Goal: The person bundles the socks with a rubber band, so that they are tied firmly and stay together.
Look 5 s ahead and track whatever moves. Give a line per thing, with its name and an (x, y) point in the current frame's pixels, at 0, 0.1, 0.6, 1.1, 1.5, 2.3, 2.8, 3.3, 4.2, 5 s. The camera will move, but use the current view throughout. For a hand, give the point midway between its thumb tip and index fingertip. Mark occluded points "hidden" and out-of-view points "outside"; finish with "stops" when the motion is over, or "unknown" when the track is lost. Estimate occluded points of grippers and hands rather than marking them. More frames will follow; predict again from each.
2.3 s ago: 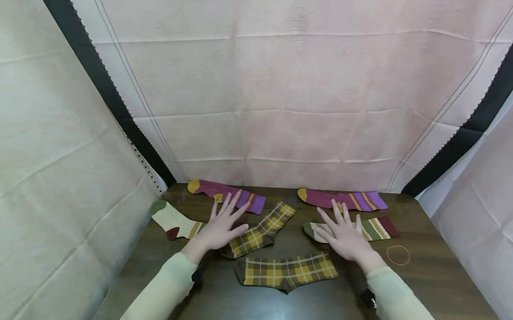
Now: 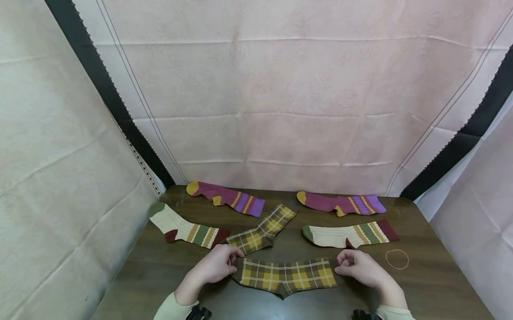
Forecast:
left hand: (238, 264) (237, 261) (235, 258) (236, 257) (236, 257) (236, 257) (236, 257) (234, 248) (224, 234) (223, 237)
right hand: (335, 268) (335, 269) (334, 272) (334, 271) (334, 269) (334, 267) (334, 266) (332, 253) (302, 222) (294, 210)

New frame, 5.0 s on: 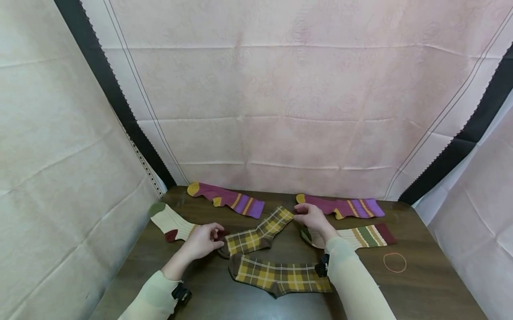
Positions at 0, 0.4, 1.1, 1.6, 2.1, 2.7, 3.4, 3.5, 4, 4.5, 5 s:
left hand: (222, 237) (221, 243) (221, 247) (221, 247) (220, 247) (221, 248) (220, 248) (220, 248) (220, 247) (219, 243) (219, 237)

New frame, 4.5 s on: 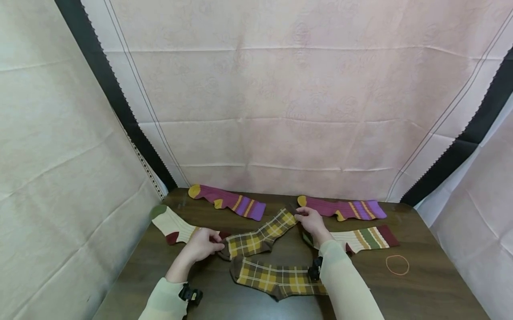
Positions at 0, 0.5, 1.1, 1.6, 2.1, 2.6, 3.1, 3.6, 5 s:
yellow and brown plaid sock: (262, 238) (261, 237) (260, 231) (260, 226) (268, 242) (280, 259) (283, 279) stops
left hand: (220, 245) (220, 239) (218, 228) (217, 220) (224, 224) (234, 239) (239, 254) (239, 262) (236, 262)
right hand: (294, 213) (294, 213) (296, 210) (305, 211) (317, 233) (332, 255) (340, 273) (340, 283) (333, 273)

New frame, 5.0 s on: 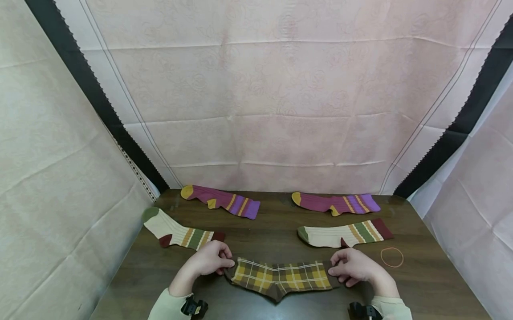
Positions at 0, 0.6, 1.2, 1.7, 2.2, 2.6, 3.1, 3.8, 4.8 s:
cream striped sock with green toe: (176, 234) (176, 234) (176, 234) (176, 234) (176, 234) (176, 234) (176, 234) (176, 233) (201, 234)
left hand: (230, 263) (229, 256) (229, 253) (227, 255) (226, 255) (227, 252) (208, 244) (212, 242) (238, 237)
right hand: (329, 269) (328, 262) (329, 259) (328, 263) (328, 264) (329, 263) (310, 248) (260, 238) (252, 229)

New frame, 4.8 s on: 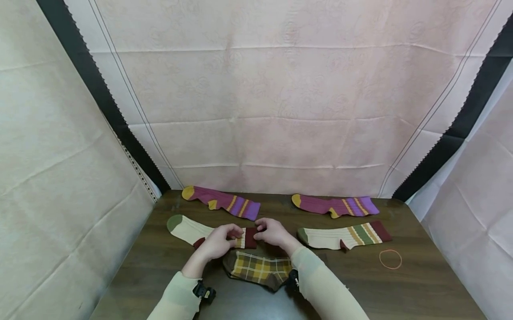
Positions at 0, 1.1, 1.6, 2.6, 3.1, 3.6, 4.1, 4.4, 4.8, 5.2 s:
cream striped sock with green toe: (202, 234) (211, 237) (210, 237) (210, 237) (210, 237) (210, 237) (210, 236) (210, 236) (210, 236) (214, 231)
left hand: (238, 238) (207, 231) (182, 224) (172, 221) (171, 223) (170, 222) (170, 221) stops

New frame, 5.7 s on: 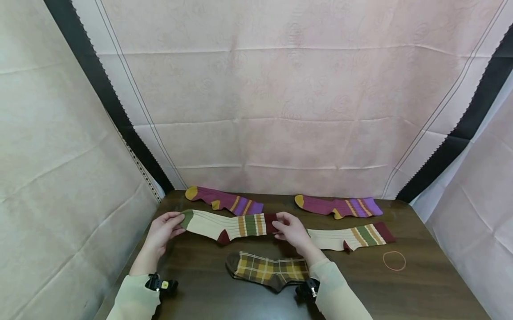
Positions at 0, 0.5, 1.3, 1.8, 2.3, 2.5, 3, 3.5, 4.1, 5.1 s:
cream striped sock with green toe: (229, 227) (243, 231) (268, 250) (274, 259) (279, 266) (280, 266) stops
left hand: (182, 215) (192, 219) (214, 235) (223, 243) (228, 246) (230, 248) (230, 250) (231, 253) (230, 255) (228, 257)
right hand: (271, 220) (291, 224) (318, 237) (324, 245) (330, 251) (331, 252) (331, 255) (329, 262) (329, 264) (331, 265)

